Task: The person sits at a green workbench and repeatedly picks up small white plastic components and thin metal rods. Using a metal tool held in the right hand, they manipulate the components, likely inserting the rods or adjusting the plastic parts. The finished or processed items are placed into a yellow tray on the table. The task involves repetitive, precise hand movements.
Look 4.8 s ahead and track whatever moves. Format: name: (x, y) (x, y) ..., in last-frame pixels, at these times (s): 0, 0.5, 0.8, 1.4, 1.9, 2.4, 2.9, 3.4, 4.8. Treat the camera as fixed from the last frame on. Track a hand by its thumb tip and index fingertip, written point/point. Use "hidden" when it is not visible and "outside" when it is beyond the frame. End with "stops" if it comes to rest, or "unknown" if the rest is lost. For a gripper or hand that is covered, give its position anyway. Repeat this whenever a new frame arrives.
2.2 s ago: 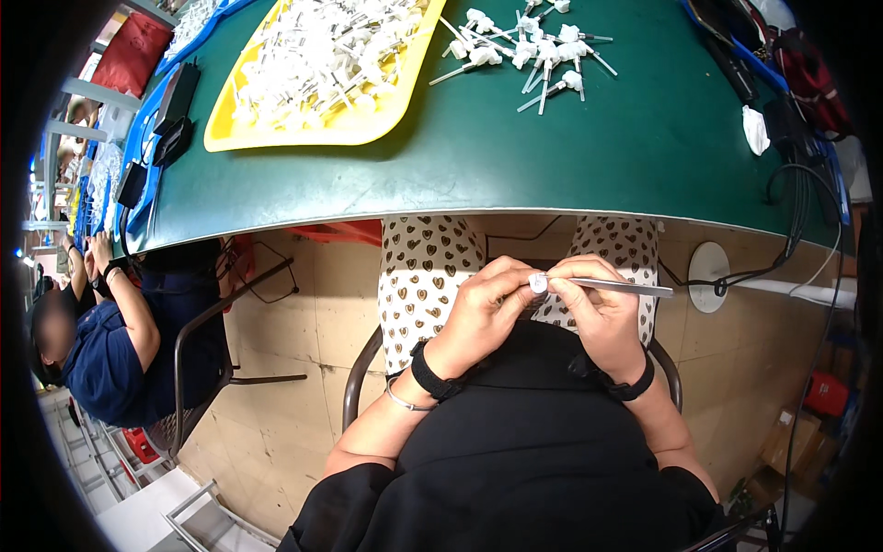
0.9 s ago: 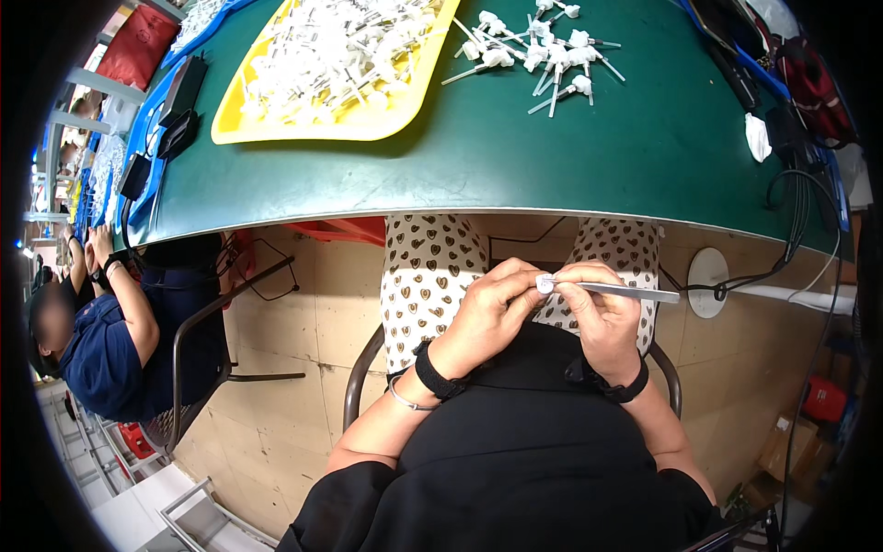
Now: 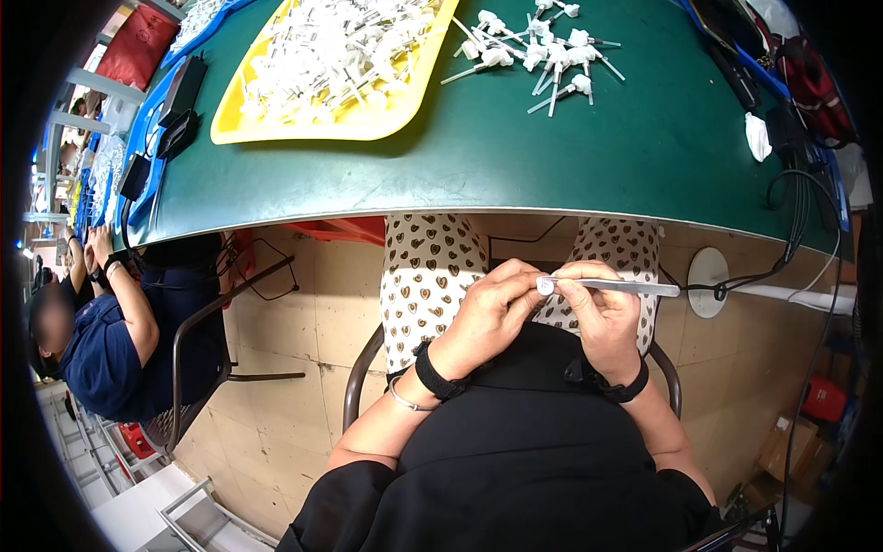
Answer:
metal tweezers: (617, 286) (617, 286) (616, 289) (607, 303) (615, 294) stops

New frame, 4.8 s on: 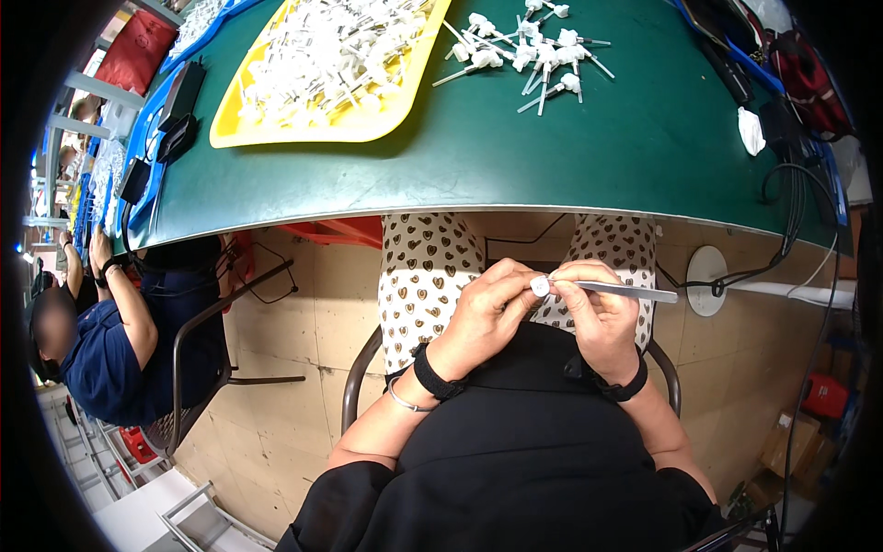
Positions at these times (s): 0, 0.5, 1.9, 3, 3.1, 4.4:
metal tweezers: (614, 288) (619, 291) (639, 317) (650, 294) (652, 292) (642, 292)
white plastic component with stem: (539, 286) (536, 287) (559, 286) (526, 231) (457, 127) hidden
left hand: (540, 292)/(543, 280) (538, 290)/(546, 281) (560, 292)/(567, 278) (524, 236)/(533, 224) (462, 142)/(466, 117) (498, 68)/(492, 61)
right hand: (558, 284)/(557, 278) (568, 288)/(566, 276) (585, 301)/(591, 285) (601, 285)/(602, 271) (604, 283)/(604, 269) (592, 287)/(594, 274)

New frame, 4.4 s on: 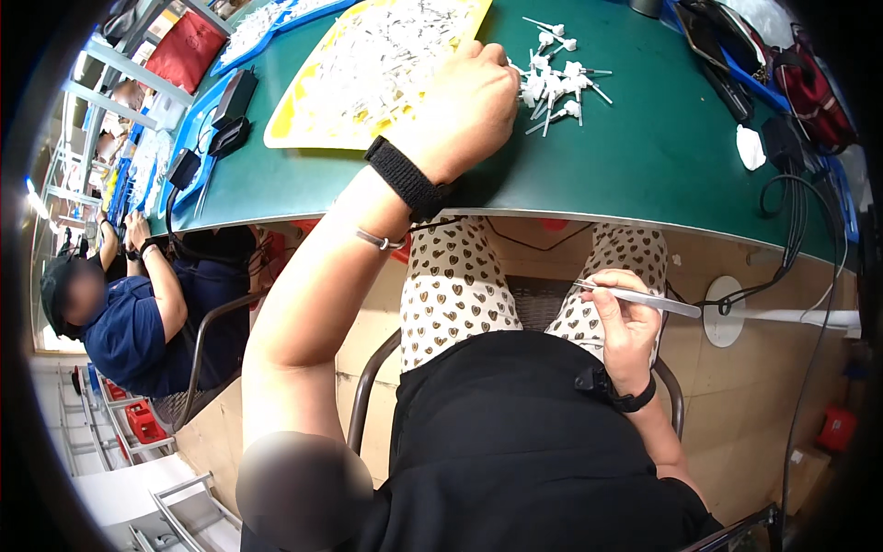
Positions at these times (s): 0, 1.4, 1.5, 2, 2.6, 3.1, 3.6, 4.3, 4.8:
metal tweezers: (639, 297) (619, 297) (619, 297) (621, 298) (621, 294) (622, 296) (623, 294) (612, 310) (621, 297)
left hand: (512, 96)/(507, 90) (551, 299)/(551, 289) stops
right hand: (592, 291)/(595, 280) (570, 292)/(569, 284) stops

